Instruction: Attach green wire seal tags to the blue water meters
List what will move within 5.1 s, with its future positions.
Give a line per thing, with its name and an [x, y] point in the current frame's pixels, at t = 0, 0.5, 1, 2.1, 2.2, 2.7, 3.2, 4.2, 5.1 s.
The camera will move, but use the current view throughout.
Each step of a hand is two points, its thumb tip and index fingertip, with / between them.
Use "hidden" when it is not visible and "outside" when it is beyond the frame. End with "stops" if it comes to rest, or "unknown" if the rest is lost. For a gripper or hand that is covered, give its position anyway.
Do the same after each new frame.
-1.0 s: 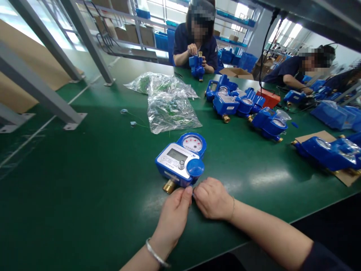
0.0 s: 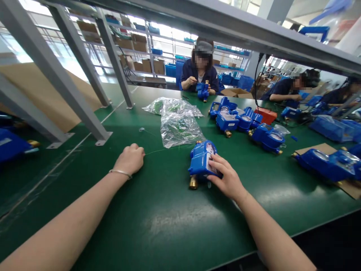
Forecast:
blue water meter with white faceplate: [203, 162] [208, 160] [208, 160] [207, 157] [207, 158] stops
green wire seal tag: [175, 181] [188, 213] [213, 202] [221, 165] [220, 165] [199, 179] [226, 186] [219, 189] [218, 190]
right hand: [210, 178]/[208, 164] [211, 224]/[211, 200] [245, 177]/[236, 172] [223, 162]/[224, 165] [221, 163]/[222, 166] [230, 176]/[220, 165] [227, 186]/[229, 181] [222, 193]/[221, 182] [218, 196]/[221, 181]

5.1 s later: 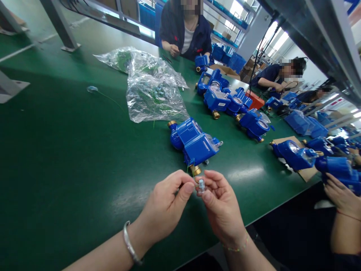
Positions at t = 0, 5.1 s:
left hand: [194, 184]/[194, 190] [202, 176]/[197, 185]
right hand: [203, 195]/[208, 175] [199, 195]/[197, 189]

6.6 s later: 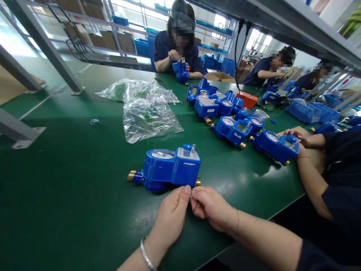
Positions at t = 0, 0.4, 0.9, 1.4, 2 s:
blue water meter with white faceplate: [168, 169] [168, 169] [168, 169] [168, 169] [171, 180]
green wire seal tag: [191, 195] [191, 194] [190, 193] [190, 191] [196, 200]
left hand: [193, 188]/[193, 206] [191, 187]/[197, 197] [192, 186]/[189, 202] [190, 186]/[191, 204] [154, 170]/[158, 159]
right hand: [195, 194]/[192, 211] [191, 199]/[194, 204] [193, 193]/[192, 200] [194, 190]/[194, 201] [208, 210]/[196, 198]

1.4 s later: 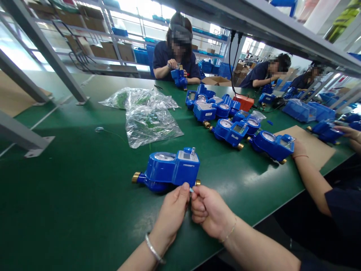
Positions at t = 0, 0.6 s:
blue water meter with white faceplate: [170, 170] [173, 180]
green wire seal tag: [191, 190] [197, 199]
left hand: [190, 186]/[192, 203] [157, 171]/[160, 162]
right hand: [195, 189]/[195, 200] [208, 208]/[197, 197]

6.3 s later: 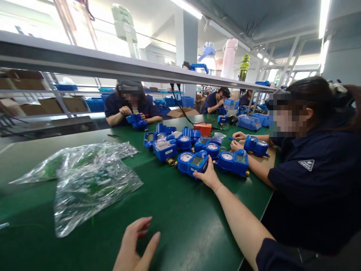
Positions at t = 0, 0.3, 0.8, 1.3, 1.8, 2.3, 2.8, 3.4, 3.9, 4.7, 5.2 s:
blue water meter with exposed display: [193, 163] [188, 176] [163, 234] [149, 255] [143, 251] [139, 253] [138, 253] [136, 254] [134, 267] outside outside
green wire seal tag: [3, 226] [3, 226] [3, 226] [3, 226] [3, 226] [3, 226] [3, 226] [3, 226] [3, 226] [3, 226] outside
right hand: [195, 171]/[209, 156] [183, 192]/[206, 172] [174, 250]/[188, 203] [160, 268]/[176, 211] [157, 252]/[171, 206] [156, 252]/[170, 206] [156, 252]/[171, 206] [157, 252]/[171, 206] outside/[174, 219] outside/[157, 246] outside/[175, 245]

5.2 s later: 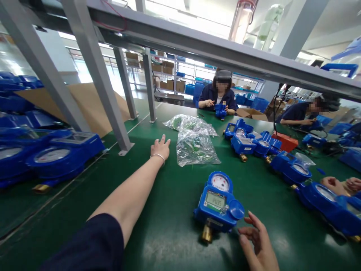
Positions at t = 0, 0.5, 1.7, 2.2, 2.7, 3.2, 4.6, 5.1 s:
green wire seal tag: [160, 157] [153, 175] [246, 242] [242, 232] [258, 240] [235, 229] [255, 254] [254, 251]

